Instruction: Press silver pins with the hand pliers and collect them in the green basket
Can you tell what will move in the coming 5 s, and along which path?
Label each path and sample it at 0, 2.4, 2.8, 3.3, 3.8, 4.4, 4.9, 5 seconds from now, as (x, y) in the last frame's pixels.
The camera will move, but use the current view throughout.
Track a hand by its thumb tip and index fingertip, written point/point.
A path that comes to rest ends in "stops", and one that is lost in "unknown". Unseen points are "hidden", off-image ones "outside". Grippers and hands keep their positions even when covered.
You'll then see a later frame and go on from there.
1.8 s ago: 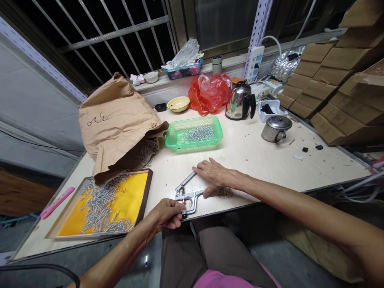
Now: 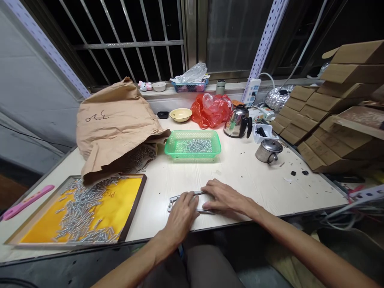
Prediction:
small silver pin: hidden hidden hidden (91, 228) (94, 228) (134, 207) (170, 198) (173, 199)
left hand: (199, 211)/(203, 200) (137, 221)/(142, 218) (95, 233)/(99, 233) (93, 231)/(101, 229) (96, 228)/(99, 230) (135, 207)/(136, 207) (174, 195)/(171, 201) (176, 195)/(172, 203)

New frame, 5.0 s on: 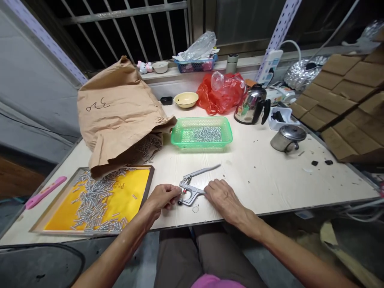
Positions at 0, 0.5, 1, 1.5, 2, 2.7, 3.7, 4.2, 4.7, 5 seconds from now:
silver hand pliers: (193, 188) (196, 187) (197, 189) (196, 190) (199, 188) (209, 187) (194, 197) (190, 198) (191, 203) (194, 198)
small silver pin: (182, 192) (189, 198) (191, 201) (190, 203) hidden hidden hidden hidden hidden hidden
left hand: (186, 188)/(181, 195) (195, 195)/(187, 203) (197, 201)/(186, 208) (198, 201)/(188, 208) (198, 197)/(197, 191) (211, 191)/(210, 188) (220, 216)/(223, 203) (137, 225)/(146, 215) (124, 204)/(135, 202) (156, 199)/(156, 199)
right hand: (209, 193)/(209, 197) (214, 189)/(213, 193) (212, 198)/(205, 176) (211, 198)/(205, 173) (210, 196)/(208, 180) (214, 193)/(216, 187) (204, 177)/(206, 178) (177, 217)/(180, 219) (194, 147)/(190, 144) (208, 208)/(209, 206)

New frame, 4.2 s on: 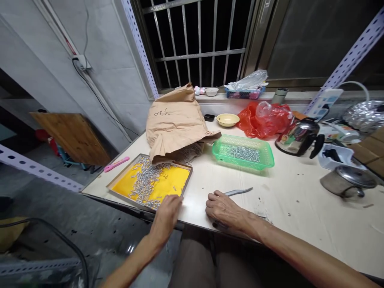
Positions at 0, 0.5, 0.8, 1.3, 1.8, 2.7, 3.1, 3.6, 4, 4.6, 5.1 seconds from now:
silver hand pliers: (225, 202) (230, 203) (231, 202) (231, 203) (234, 201) (233, 202) (245, 202) (243, 200) (246, 198) (229, 203) (230, 201)
small silver pin: hidden hidden (198, 187) (221, 207) (225, 211) (224, 213) hidden hidden hidden hidden hidden
left hand: (181, 205)/(187, 200) (169, 187)/(175, 189) (199, 190)/(197, 191) (224, 205)/(216, 212) (231, 212)/(218, 216) (232, 213)/(219, 220) (243, 211)/(245, 196) (244, 202)/(243, 201) (243, 202)/(245, 197) (249, 221)/(250, 224) (227, 246)/(233, 242)
right hand: (211, 214)/(213, 217) (241, 157)/(237, 153) (243, 217)/(243, 216) (246, 210)/(245, 213) (252, 211)/(247, 213) (247, 211)/(247, 196) (247, 213)/(247, 197) (246, 203)/(247, 200) (247, 205)/(247, 196) (247, 185)/(247, 186) (218, 217)/(218, 217)

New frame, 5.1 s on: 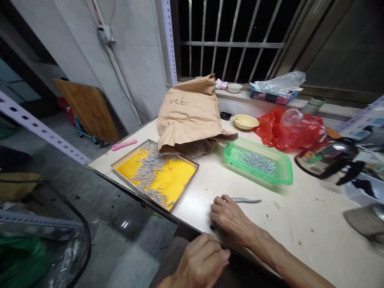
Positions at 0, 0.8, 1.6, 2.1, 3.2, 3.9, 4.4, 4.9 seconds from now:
silver hand pliers: (233, 210) (226, 220) (235, 202) (237, 201) (244, 204) (250, 207) (232, 208) (233, 207)
left hand: (223, 260)/(231, 257) (158, 190)/(158, 196) (231, 203)/(223, 205) (230, 208)/(222, 213) (244, 213)/(245, 203) (256, 211)/(248, 207) (256, 240)/(261, 235) (219, 253)/(226, 248)
right hand: (216, 223)/(216, 223) (252, 170)/(250, 161) (247, 208)/(243, 209) (251, 212)/(246, 211) (249, 213)/(250, 201) (252, 209)/(254, 210) (260, 199)/(260, 201) (218, 217)/(220, 222)

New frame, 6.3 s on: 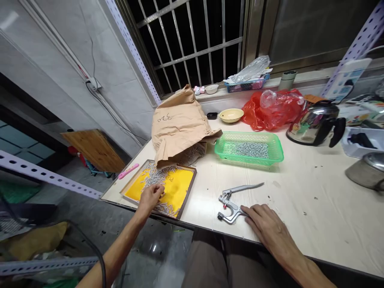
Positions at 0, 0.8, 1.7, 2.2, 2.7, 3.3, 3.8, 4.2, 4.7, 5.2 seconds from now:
silver hand pliers: (233, 204) (238, 200) (238, 201) (237, 201) (236, 202) (236, 202) (237, 203) (249, 202) (253, 202) (250, 198)
right hand: (249, 217)/(242, 209) (255, 209)/(247, 207) (253, 209)/(247, 206) (254, 210)/(246, 205) (253, 217)/(250, 182) (254, 217)/(248, 185) (253, 214)/(253, 197) (253, 214)/(253, 196) (258, 211)/(258, 205) (257, 205)/(255, 195)

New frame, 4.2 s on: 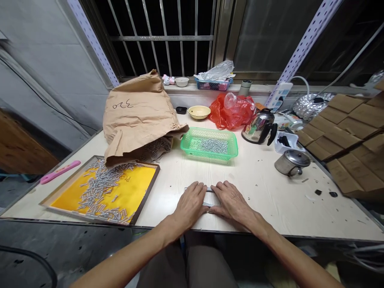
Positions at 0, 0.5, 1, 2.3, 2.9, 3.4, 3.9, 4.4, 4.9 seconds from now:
silver hand pliers: (208, 199) (211, 198) (209, 195) (183, 215) (183, 215) (183, 215) (183, 215) (183, 215) (198, 199)
small silver pin: hidden hidden hidden hidden (127, 203) (158, 214) (137, 232) (152, 207) (188, 204)
left hand: (207, 207)/(209, 191) (210, 205)/(210, 200) (208, 201)/(210, 196) (108, 206)/(111, 205) (130, 201)/(132, 204) (161, 218)/(163, 219) (133, 234)/(139, 231) (153, 211)/(154, 209) (191, 202)/(187, 207)
right hand: (211, 209)/(212, 192) (215, 206)/(216, 200) (215, 200)/(214, 191) (191, 177)/(188, 173) (170, 191)/(167, 182) (158, 216)/(160, 215) (144, 221)/(149, 226) (165, 197)/(160, 193) (219, 211)/(214, 207)

